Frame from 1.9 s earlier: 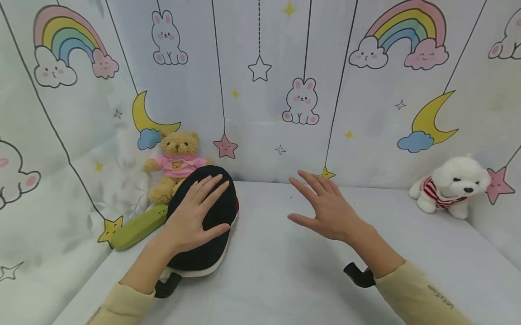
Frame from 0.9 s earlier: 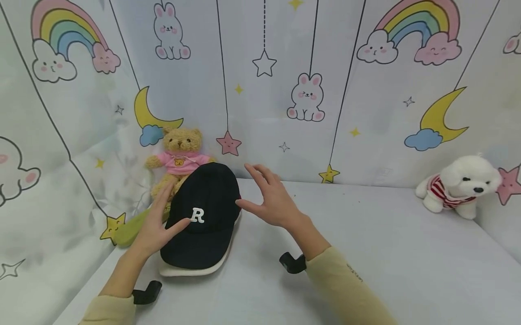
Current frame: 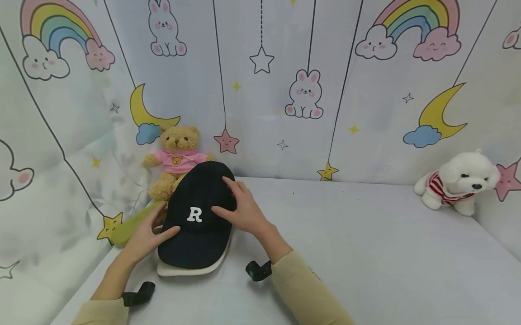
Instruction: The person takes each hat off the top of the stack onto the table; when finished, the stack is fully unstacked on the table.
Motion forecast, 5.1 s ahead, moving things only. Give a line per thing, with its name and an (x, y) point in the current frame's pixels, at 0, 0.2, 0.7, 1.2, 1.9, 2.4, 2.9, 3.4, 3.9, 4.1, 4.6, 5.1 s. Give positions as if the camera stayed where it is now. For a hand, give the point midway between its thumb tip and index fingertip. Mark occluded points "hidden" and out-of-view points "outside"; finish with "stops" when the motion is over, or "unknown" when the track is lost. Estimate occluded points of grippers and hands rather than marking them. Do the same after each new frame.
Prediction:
black cap with white R: (199, 214) (199, 214) (200, 213) (200, 214) (201, 210) (204, 205) (210, 194) (229, 182) (258, 175) (267, 176) (282, 189) (282, 202)
left hand: (173, 213) (174, 217) (174, 220) (174, 225) (172, 217) (175, 211) (180, 199) (201, 189) (229, 182) (239, 183) (257, 194) (260, 208)
right hand: (219, 193) (218, 195) (218, 195) (219, 194) (220, 183) (223, 176) (229, 163) (248, 153) (278, 148) (288, 148) (303, 162) (302, 177)

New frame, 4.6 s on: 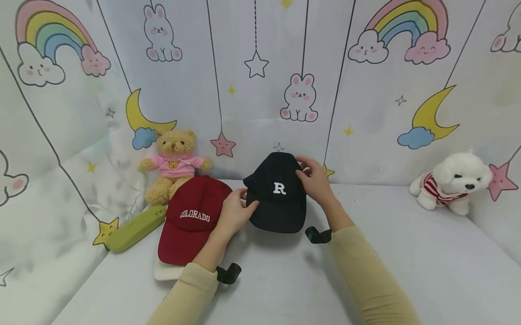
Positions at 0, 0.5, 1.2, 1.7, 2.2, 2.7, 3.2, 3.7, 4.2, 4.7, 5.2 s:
black cap with white R: (278, 191) (278, 205) (277, 208) (278, 208) (278, 208) (277, 206) (276, 199) stops
left hand: (253, 196) (257, 211) (256, 216) (256, 213) (256, 213) (253, 218) (239, 215) (224, 211) (202, 208) (179, 207) (171, 208)
right hand: (298, 165) (298, 179) (297, 185) (291, 194) (279, 206) (277, 203) (276, 198) (275, 194) (273, 190) (265, 183) (251, 180)

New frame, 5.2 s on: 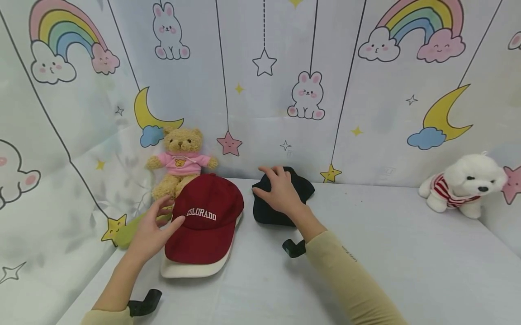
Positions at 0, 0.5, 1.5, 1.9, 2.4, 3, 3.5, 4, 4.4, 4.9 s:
red Colorado cap: (203, 218) (203, 218) (203, 218) (203, 218) (203, 218) (204, 215) (208, 208) (219, 199) (235, 191) (266, 186)
left hand: (178, 206) (174, 211) (176, 219) (176, 222) (177, 224) (178, 222) (181, 216) (193, 207) (210, 199) (242, 195)
right hand: (258, 179) (247, 179) (227, 182) (223, 187) (222, 190) (224, 186) (227, 176) (238, 166) (253, 160) (283, 155)

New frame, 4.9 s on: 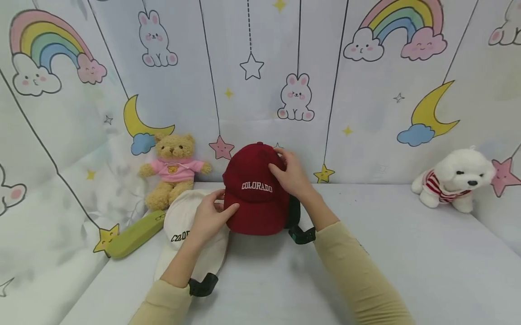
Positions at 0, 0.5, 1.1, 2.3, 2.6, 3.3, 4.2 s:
red Colorado cap: (256, 189) (283, 185) (313, 182) (329, 192) (328, 195) stops
left hand: (233, 198) (261, 194) (290, 191) (310, 200) (309, 204) (311, 207) (304, 201)
right hand: (273, 157) (301, 155) (331, 152) (345, 164) (344, 169) (342, 173) (338, 168)

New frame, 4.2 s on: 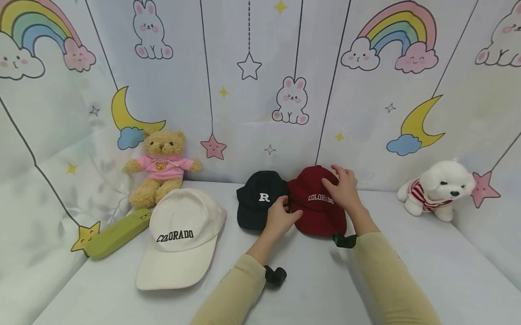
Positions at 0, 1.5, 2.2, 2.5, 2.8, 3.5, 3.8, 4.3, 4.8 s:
left hand: (296, 204) (279, 203) (266, 206) (265, 207) (262, 204) (243, 201) (234, 203) (217, 208) (197, 212)
right hand: (330, 173) (317, 197) (316, 196) (316, 196) (314, 187) (287, 180) (275, 181) (257, 183) (244, 186)

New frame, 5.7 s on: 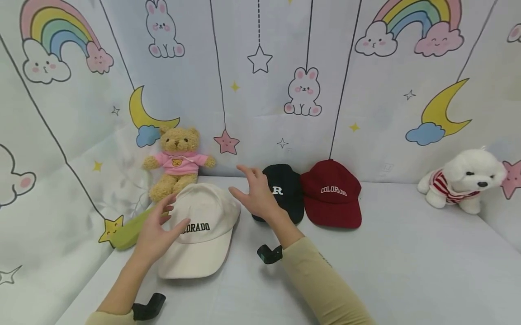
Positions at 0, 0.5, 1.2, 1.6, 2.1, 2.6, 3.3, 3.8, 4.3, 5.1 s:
white Colorado cap: (198, 229) (198, 229) (198, 229) (198, 229) (196, 229) (196, 228) (196, 221) (202, 215) (217, 211) (248, 200)
left hand: (183, 208) (173, 213) (173, 226) (173, 232) (172, 236) (171, 236) (171, 227) (176, 221) (191, 216) (220, 204)
right hand: (235, 178) (226, 180) (217, 185) (216, 192) (217, 202) (219, 200) (221, 191) (227, 184) (241, 180) (272, 171)

